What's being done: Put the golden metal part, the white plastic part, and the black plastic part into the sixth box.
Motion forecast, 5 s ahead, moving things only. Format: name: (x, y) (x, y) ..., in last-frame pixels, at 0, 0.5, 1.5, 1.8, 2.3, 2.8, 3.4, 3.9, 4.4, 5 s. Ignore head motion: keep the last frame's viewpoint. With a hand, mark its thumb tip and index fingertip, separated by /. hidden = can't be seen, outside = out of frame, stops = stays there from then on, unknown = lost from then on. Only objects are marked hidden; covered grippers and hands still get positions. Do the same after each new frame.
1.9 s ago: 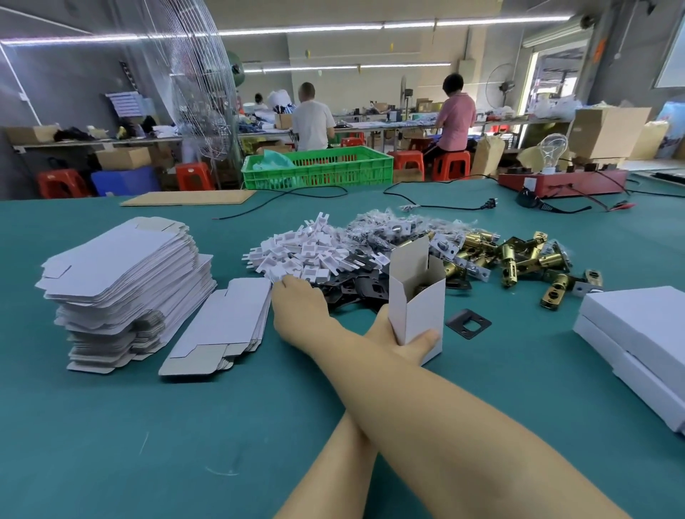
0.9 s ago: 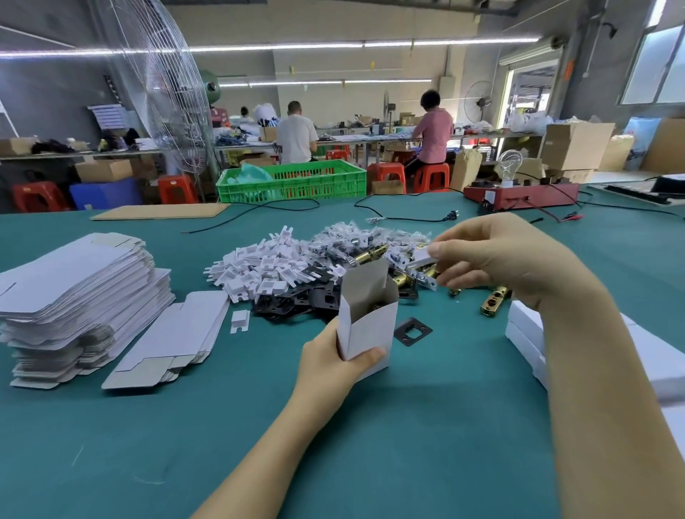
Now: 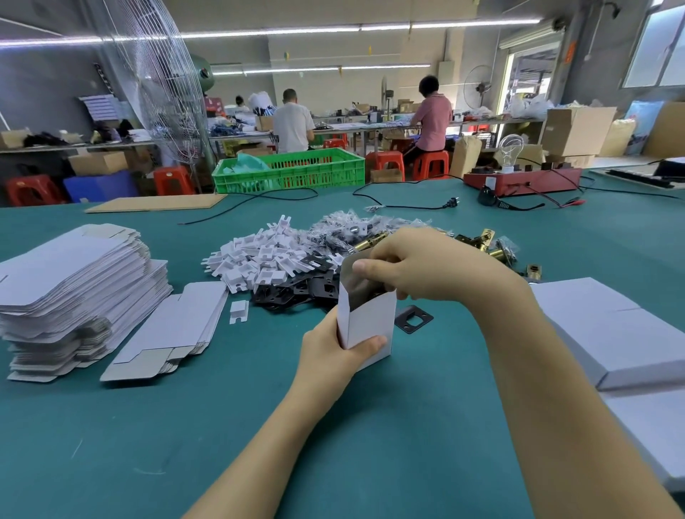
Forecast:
small white cardboard box: (366, 318) (362, 310) (360, 310) (358, 309) (359, 309) (365, 312) (372, 320) (370, 322) (370, 317) (338, 303)
black plastic plate with square hole: (413, 319) (413, 319) (456, 286) (449, 278) (441, 297) (413, 238) (370, 282) (364, 293) hidden hidden
left hand: (381, 336)/(372, 312) (380, 333)/(368, 305) (377, 332)/(363, 306) (378, 333)/(363, 306) (377, 332)/(363, 306) (383, 341)/(375, 312) (392, 347)/(382, 317) (388, 345)/(379, 314) (389, 346)/(379, 317) (361, 321)/(347, 305)
right hand: (352, 260)/(378, 284) (427, 291)/(423, 292) (459, 269)/(440, 276) (454, 269)/(450, 273) (446, 283)/(448, 261) (427, 223)/(406, 222) (386, 252)/(354, 262) (377, 263)/(347, 275) (410, 235)/(400, 240) (442, 270)/(440, 282)

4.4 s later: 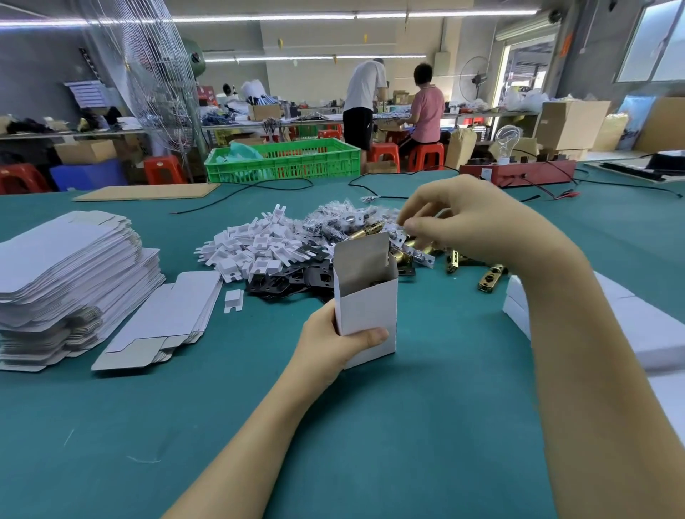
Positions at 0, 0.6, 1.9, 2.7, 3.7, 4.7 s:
small white cardboard box: (366, 305) (334, 292) (331, 289) (336, 292) (381, 304) (374, 308)
small clear bag of screws: hidden hidden hidden (444, 289) (431, 225) (365, 272)
left hand: (385, 334)/(376, 305) (357, 310)/(343, 294) (354, 305)/(337, 291) (357, 309)/(341, 289) (397, 340)/(391, 304) (392, 335)/(386, 300)
right hand: (407, 222)/(398, 227) (438, 259)/(436, 271) (341, 243)/(341, 232) (458, 274)/(464, 271) (456, 222)/(443, 210) (376, 245)/(374, 245)

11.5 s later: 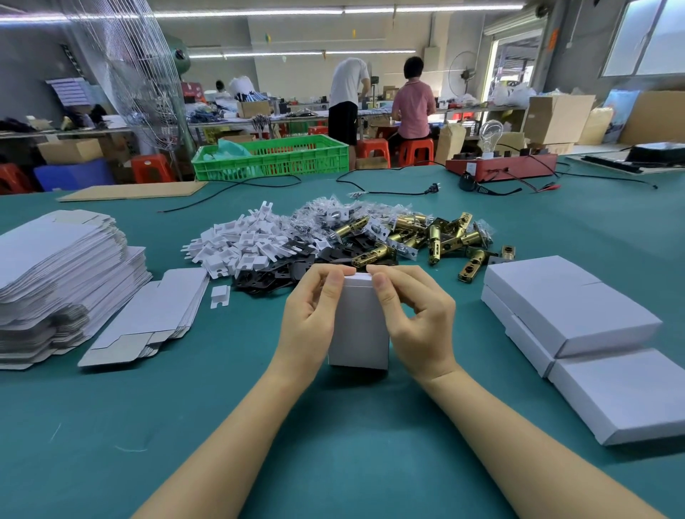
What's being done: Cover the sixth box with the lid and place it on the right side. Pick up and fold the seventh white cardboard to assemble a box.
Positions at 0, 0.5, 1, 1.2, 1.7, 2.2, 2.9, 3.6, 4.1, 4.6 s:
small white cardboard box: (359, 323) (359, 323) (381, 305) (377, 314) (367, 325) (397, 316) (635, 366) (647, 376) stops
left hand: (339, 272)/(356, 277) (347, 288)/(358, 285) (366, 304)/(350, 278) (359, 310)/(362, 292) (352, 295)/(357, 306) (314, 275)/(344, 311) (325, 279)/(347, 313) (336, 291)/(348, 318) (323, 303)/(334, 303) (189, 312)/(164, 311)

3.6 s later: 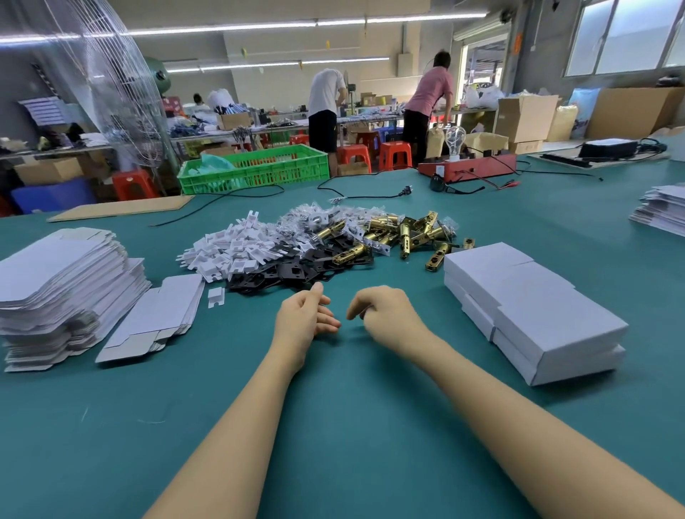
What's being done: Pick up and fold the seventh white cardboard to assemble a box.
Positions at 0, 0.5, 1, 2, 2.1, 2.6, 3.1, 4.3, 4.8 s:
white cardboard box blank: (155, 315) (155, 315) (159, 310) (307, 293) (318, 292) (324, 239) (333, 275) (353, 275) (348, 267)
left hand: (317, 283)/(328, 305) (307, 294)/(316, 293) (190, 311)/(166, 312) (291, 303)/(294, 295) (297, 298)/(300, 290) (305, 285)/(307, 269) (290, 301)/(308, 293) (344, 308)/(311, 255) (342, 282)/(306, 256)
right hand: (378, 312)/(348, 317) (369, 318)/(362, 320) (372, 320)/(357, 321) (357, 285)/(349, 286) (344, 286)/(348, 279) (351, 269)/(366, 247) (337, 283)/(359, 259) (354, 276)/(367, 267) (356, 277)/(363, 264)

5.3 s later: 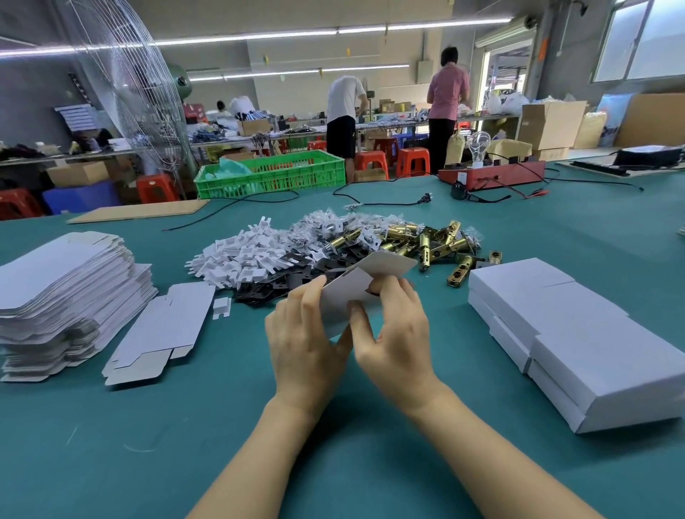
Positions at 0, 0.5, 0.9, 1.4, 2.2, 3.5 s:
white cardboard box blank: (353, 291) (348, 295) (354, 291) (357, 287) (382, 294) (375, 297)
left hand: (347, 308)/(320, 272) (335, 303)/(308, 266) (335, 305)/(315, 273) (345, 309)/(331, 277) (387, 308)/(375, 292) (352, 284)/(361, 298)
right hand: (358, 300)/(363, 296) (340, 304)/(350, 290) (333, 310)/(360, 318) (347, 310)/(356, 314) (414, 272)/(393, 288) (417, 265)/(371, 255)

